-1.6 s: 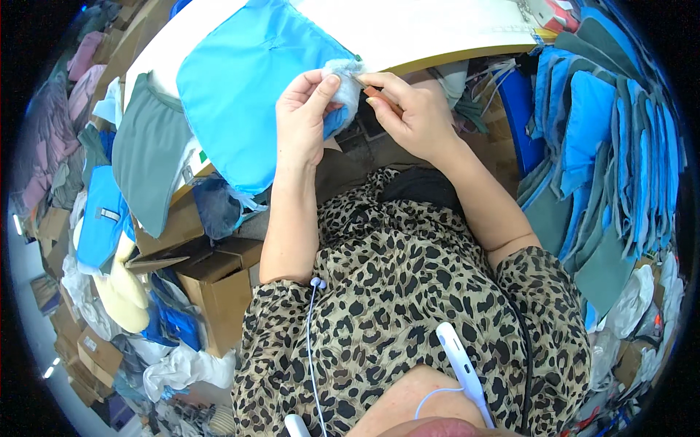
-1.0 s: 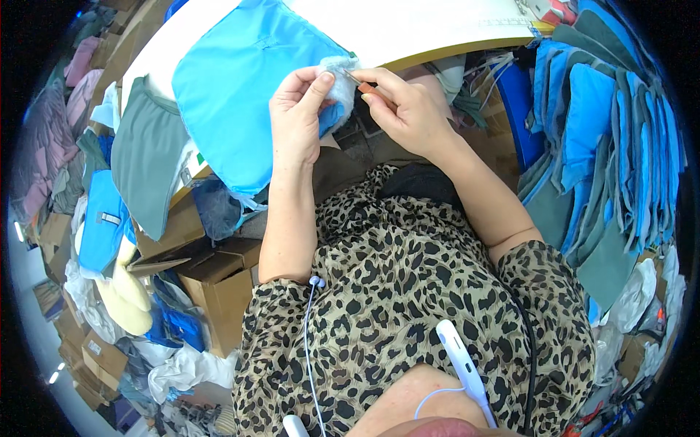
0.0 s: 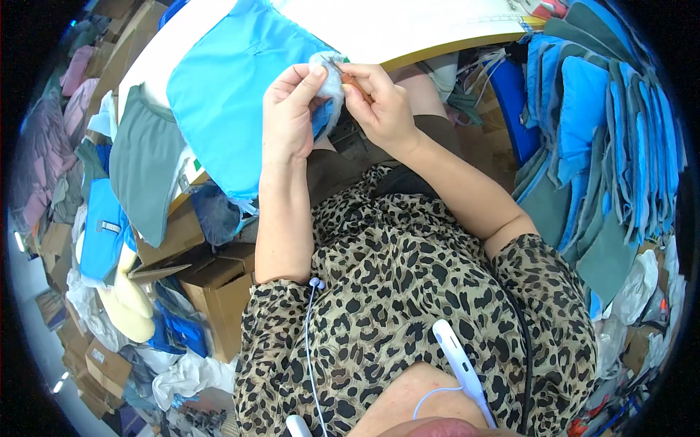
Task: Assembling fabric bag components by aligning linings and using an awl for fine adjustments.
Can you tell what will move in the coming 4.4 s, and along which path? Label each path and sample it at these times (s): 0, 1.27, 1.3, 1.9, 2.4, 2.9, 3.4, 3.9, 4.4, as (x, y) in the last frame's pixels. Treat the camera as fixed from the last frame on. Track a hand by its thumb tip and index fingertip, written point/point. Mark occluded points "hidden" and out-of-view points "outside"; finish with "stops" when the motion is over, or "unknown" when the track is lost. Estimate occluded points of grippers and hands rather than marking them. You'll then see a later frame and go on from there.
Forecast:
orange-handled awl: (352, 83) (412, 81) (411, 81) (407, 78) (397, 113) (398, 111) (397, 113) (394, 102) (412, 89)
left hand: (318, 69)/(324, 70) (366, 95)/(366, 90) (368, 96)/(367, 91) (361, 86)/(357, 85) (366, 86)/(363, 85) stops
right hand: (343, 89)/(342, 71) (384, 98)/(380, 79) (383, 97)/(380, 78) (379, 92)/(384, 68) (397, 119)/(391, 113) (395, 115)/(392, 109) (393, 119)/(392, 110) (387, 109)/(387, 99) (385, 90)/(385, 84)

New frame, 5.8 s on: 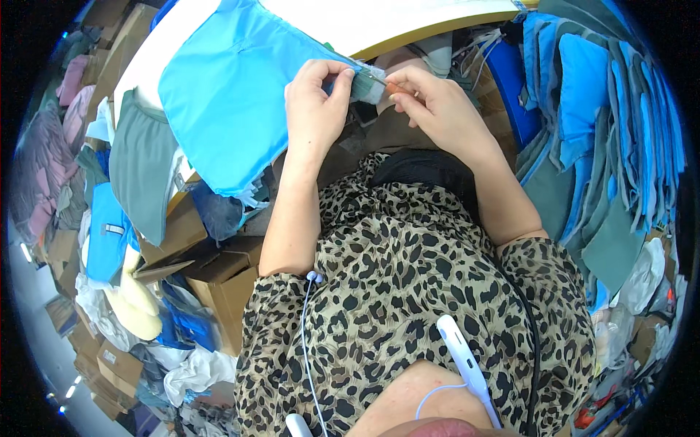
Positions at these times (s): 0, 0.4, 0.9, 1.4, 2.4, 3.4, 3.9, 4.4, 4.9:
blue fabric bag panel with gray-green lining: (235, 87) (236, 88) (237, 87) (237, 86) (237, 85) (236, 84) (227, 83) (251, 86) (258, 86)
orange-handled awl: (394, 88) (390, 93) (388, 91) (380, 91) (393, 66) (382, 80) (384, 80) (381, 80) (378, 79)
left hand: (347, 71)/(343, 72) (349, 71)/(345, 72) (348, 70)/(345, 71) (347, 76)/(344, 76) (340, 76)/(337, 75) (324, 77)/(310, 55) (303, 47)/(303, 43) (278, 55)/(271, 42) (288, 40)/(295, 45)
right hand: (398, 95)/(389, 83) (388, 98)/(384, 91) (385, 97)/(382, 88) (368, 94)/(377, 77) (379, 72)/(385, 53) (360, 83)/(363, 87) stops

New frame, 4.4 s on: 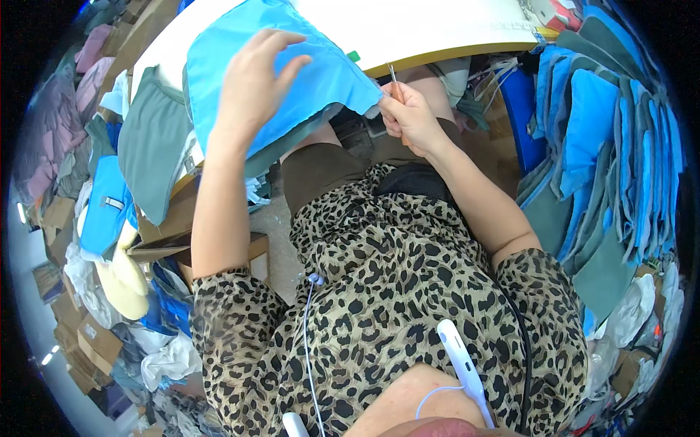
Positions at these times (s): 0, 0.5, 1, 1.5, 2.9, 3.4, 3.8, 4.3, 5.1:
blue fabric bag panel with gray-green lining: (273, 82) (281, 83) (268, 85) (254, 88) (261, 85) stops
orange-handled awl: (398, 94) (396, 93) (394, 98) (390, 98) (404, 97) (397, 92) (397, 93) (412, 99) (392, 115)
left hand: (306, 56)/(300, 42) (317, 43)/(322, 48) (266, 39)/(269, 34) (222, 231)/(212, 191) (351, 97)/(351, 93) (344, 89)/(342, 90) (378, 109)/(363, 92) (349, 86)/(348, 90) (352, 97)/(347, 95)
right hand: (376, 96)/(379, 100) (377, 94)/(380, 98) (377, 101)/(382, 106) (371, 100)/(374, 104) (377, 107)/(379, 100) (369, 100)/(378, 102) (375, 95)/(379, 103) (383, 99)/(388, 82) (400, 120)/(398, 118)

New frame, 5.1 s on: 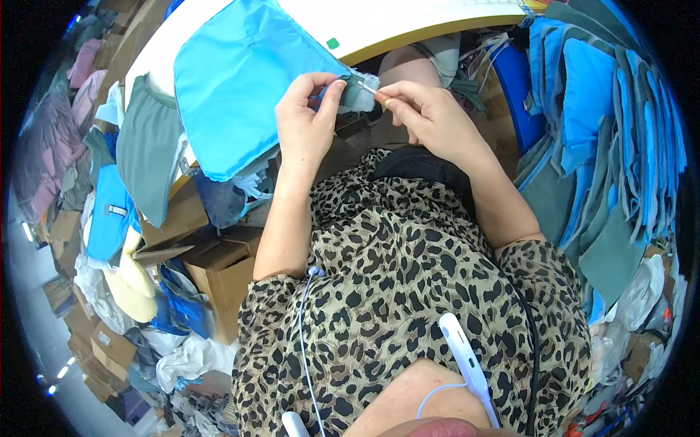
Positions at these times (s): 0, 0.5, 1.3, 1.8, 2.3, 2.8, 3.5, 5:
blue fabric bag panel with gray-green lining: (247, 83) (251, 78) (257, 88) (259, 91) (259, 95) (267, 101) stops
orange-handled awl: (382, 97) (381, 94) (396, 110) (398, 118) (396, 124) (398, 119) (395, 119) (402, 132)
left hand: (340, 84)/(334, 81) (353, 91)/(347, 84) (357, 90)/(360, 90) (369, 103)/(369, 97) (372, 107)/(369, 97) (385, 121)/(378, 108) (377, 109)/(366, 97) (358, 108)/(362, 102)
right hand: (389, 102)/(389, 101) (384, 102)/(386, 93) (390, 111)/(385, 96) (393, 122)/(386, 103) (393, 128)/(386, 110) (392, 123)/(386, 103) (394, 126)/(389, 108) (404, 139)/(395, 121)

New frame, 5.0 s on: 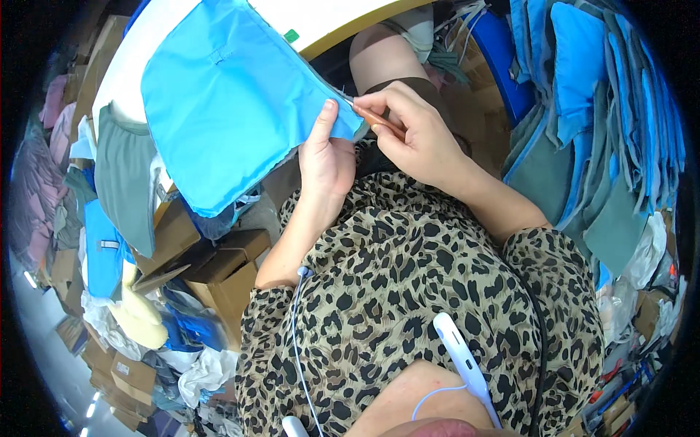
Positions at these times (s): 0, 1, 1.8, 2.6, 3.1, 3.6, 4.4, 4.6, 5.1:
orange-handled awl: (375, 120) (370, 108) (369, 114) (367, 111) (366, 110) (363, 110) (354, 100) (354, 101) (348, 101)
left hand: (325, 101)/(330, 93) (336, 103)/(331, 92) (340, 105)/(333, 94) (350, 111)/(342, 95) (321, 107)/(330, 93) (319, 99)/(332, 92) (334, 101)/(334, 91) (333, 101)/(332, 90) (316, 97)/(328, 86)
right hand: (379, 127)/(366, 110) (374, 116)/(363, 99) (368, 122)/(356, 102) (366, 116)/(356, 96) (367, 119)/(355, 97) (363, 119)/(349, 98) (352, 110)/(344, 89) stops

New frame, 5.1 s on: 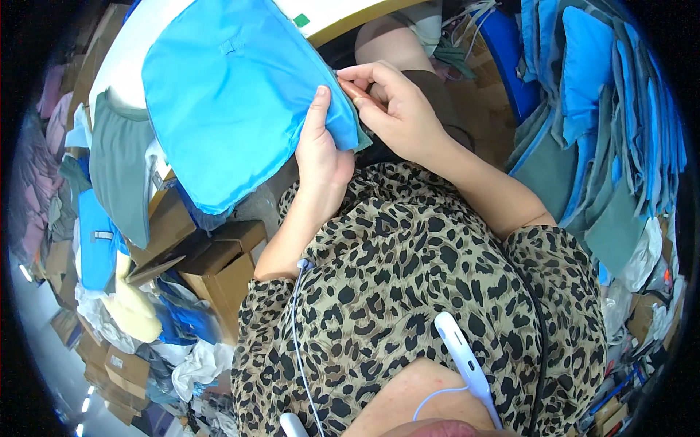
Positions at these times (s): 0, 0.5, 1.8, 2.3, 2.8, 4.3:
blue fabric bag panel with gray-green lining: (233, 101) (233, 102) (238, 108) (242, 104) (223, 73) (230, 94)
orange-handled awl: (353, 91) (352, 89) (316, 48) (348, 52) (348, 51) hidden
left hand: (320, 86)/(332, 75) (329, 87)/(338, 79) (323, 97)/(308, 81) (361, 263)/(373, 196) (291, 96)/(306, 64) (332, 105)/(327, 49)
right hand: (358, 99)/(346, 78) (349, 100)/(341, 76) (321, 55)/(307, 32) (342, 63)/(329, 66) (334, 68)/(322, 67) (319, 63)/(314, 39)

